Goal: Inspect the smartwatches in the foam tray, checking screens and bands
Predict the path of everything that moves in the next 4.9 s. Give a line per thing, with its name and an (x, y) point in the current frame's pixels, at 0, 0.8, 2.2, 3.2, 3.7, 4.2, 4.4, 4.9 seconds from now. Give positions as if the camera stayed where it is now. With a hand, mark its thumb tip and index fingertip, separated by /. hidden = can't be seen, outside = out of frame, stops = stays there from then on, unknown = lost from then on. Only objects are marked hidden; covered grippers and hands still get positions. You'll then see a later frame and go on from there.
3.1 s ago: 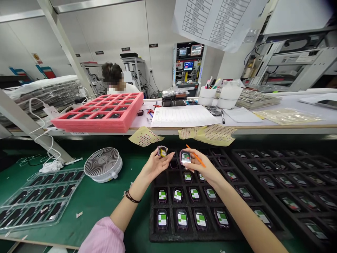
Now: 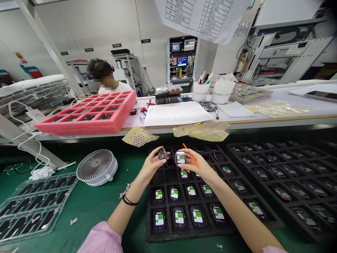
purple smartwatch: (162, 155) (164, 157) (166, 162) stops
left hand: (166, 160)/(163, 147) (169, 164)/(165, 150) (168, 161)/(168, 156) (167, 159)/(168, 154) (163, 173)/(168, 154) (170, 165)/(168, 153) (169, 163)/(168, 154) (166, 160)/(168, 155)
right hand: (179, 165)/(178, 153) (180, 167)/(180, 153) (182, 156)/(178, 155) (180, 160)/(179, 155) (183, 168)/(178, 154) (180, 165)/(179, 152) (181, 163)/(179, 152) (182, 159)/(181, 154)

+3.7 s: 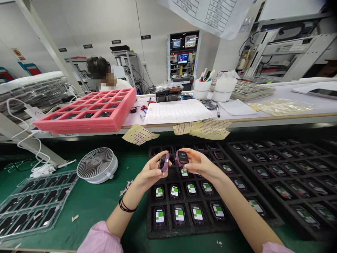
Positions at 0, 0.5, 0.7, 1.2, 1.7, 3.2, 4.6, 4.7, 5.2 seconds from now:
left hand: (163, 171)/(169, 152) (171, 163)/(168, 152) (169, 161)/(168, 152) (167, 158)/(168, 153) (167, 158)/(169, 153) (168, 160)/(168, 151) (170, 161)/(167, 155) (169, 160)/(168, 156) (167, 157)/(170, 155)
right hand: (184, 166)/(179, 152) (181, 164)/(180, 150) (182, 161)/(180, 151) (183, 157)/(181, 152) (184, 155)/(180, 152) (181, 162)/(180, 153) (183, 158)/(179, 152) (183, 157)/(180, 153) (184, 154)/(184, 154)

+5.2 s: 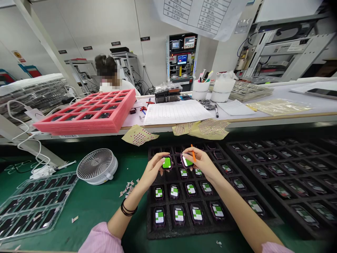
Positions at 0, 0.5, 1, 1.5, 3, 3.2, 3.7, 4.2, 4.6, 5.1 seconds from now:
orange stylus: (193, 153) (191, 154) (193, 153) (193, 154) (185, 167) (185, 168) (199, 158) (212, 176) (212, 178) (212, 181)
purple smartwatch: (167, 163) (165, 163) (167, 161) (166, 162) (172, 173) (173, 173) (170, 170) (170, 169) (171, 169) (171, 171)
purple smartwatch: (187, 160) (183, 159) (185, 158) (185, 158) (177, 171) (178, 170) (176, 169) (175, 167) (176, 168) (177, 170)
left hand: (166, 158)/(169, 155) (168, 159)/(168, 157) (167, 160)/(169, 153) (171, 164)/(169, 154) (177, 179)/(179, 163) (178, 179)/(181, 165) (176, 177)/(176, 161) (175, 176)/(174, 158) (175, 176)/(174, 159) (177, 177)/(177, 160)
right hand: (182, 155)/(183, 155) (180, 166)/(180, 155) (183, 155)/(182, 153) (183, 157)/(182, 153) (177, 177)/(169, 164) (176, 180)/(170, 166) (190, 160)/(181, 152) (207, 169)/(190, 177) (206, 170)/(190, 178) (207, 173)/(190, 181)

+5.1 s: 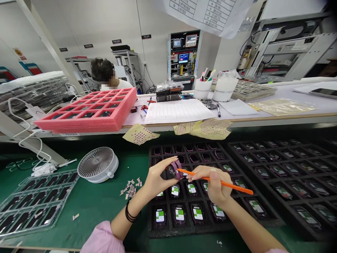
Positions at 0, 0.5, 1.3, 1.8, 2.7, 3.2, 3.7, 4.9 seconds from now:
orange stylus: (215, 181) (215, 168) (194, 161) (196, 159) (206, 163) (203, 165) (203, 159) hidden
purple smartwatch: (173, 171) (173, 166) (168, 167) (167, 159) (175, 173) hidden hidden hidden
purple smartwatch: (179, 169) (178, 165) (176, 166) (180, 163) hidden hidden hidden hidden
purple smartwatch: (185, 173) (185, 173) (185, 173) (185, 173) (185, 173) (185, 172) (185, 164) (191, 169)
purple smartwatch: (200, 172) (200, 172) (200, 172) (200, 172) (200, 172) (200, 172) (208, 159) (216, 162)
left hand: (178, 177)/(179, 160) (176, 174)/(177, 157) (180, 174)/(177, 156) (170, 165)/(169, 151) (180, 176)/(179, 170) (184, 179)/(184, 169) (184, 171)/(183, 161) (185, 173)/(184, 163)
right hand: (209, 173)/(192, 181) (206, 161)/(192, 169) (180, 165)/(192, 165) (183, 158)/(194, 163) (200, 163)/(203, 167) (198, 164)/(196, 167) (200, 158)/(197, 154) (194, 165)/(193, 155)

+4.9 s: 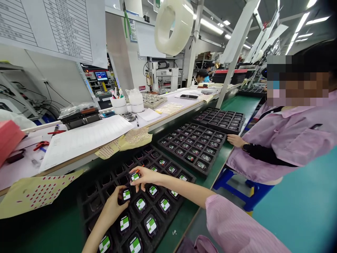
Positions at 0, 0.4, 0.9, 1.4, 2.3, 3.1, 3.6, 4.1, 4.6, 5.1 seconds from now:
orange stylus: hidden (136, 176) (129, 169) (128, 177) (145, 174) (135, 179) (134, 167) stops
purple smartwatch: (126, 195) (126, 192) (93, 196) (82, 211) (90, 204) (105, 196) (120, 202) (117, 201) (107, 193) (89, 201)
purple smartwatch: (135, 177) hidden hidden hidden hidden (124, 189) (120, 172) (122, 174) (124, 171) (121, 179)
left hand: (130, 198)/(126, 188) (131, 194)/(131, 182) (110, 194)/(113, 182) (100, 201)/(114, 193) (119, 198)/(111, 188) (127, 201)/(119, 185) (131, 205)/(126, 196) (129, 205)/(127, 193) (123, 196)/(117, 184) (103, 190)/(107, 186)
right hand: (130, 187)/(130, 174) (125, 191)/(124, 181) (117, 189)/(112, 182) (114, 199)/(103, 202) (137, 178)/(143, 187) (123, 187)/(120, 181) (120, 183)/(117, 166) (122, 184)/(117, 169) (123, 178)/(120, 166) (121, 171)/(118, 172)

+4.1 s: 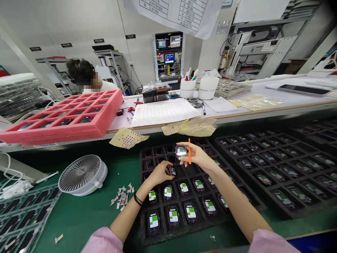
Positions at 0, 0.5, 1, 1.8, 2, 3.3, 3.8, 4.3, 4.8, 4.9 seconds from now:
purple smartwatch: (172, 170) (170, 160) (165, 160) (165, 161) (165, 161) (164, 158) (165, 160) stops
left hand: (174, 178)/(174, 168) (173, 168)/(170, 157) (164, 156)/(165, 154) (166, 157)/(165, 154) (167, 158)/(166, 154) (168, 162)/(165, 152) (165, 158)/(166, 152) (164, 157)/(167, 156) (168, 161)/(166, 153) (167, 159)/(167, 155)
right hand: (179, 159)/(176, 145) (181, 155)/(179, 143) (182, 148)/(177, 148) (179, 154)/(174, 146) (181, 152)/(175, 146) (179, 157)/(175, 148) (179, 155)/(176, 148) (180, 152)/(175, 149) (178, 160)/(174, 148) (178, 156)/(175, 149)

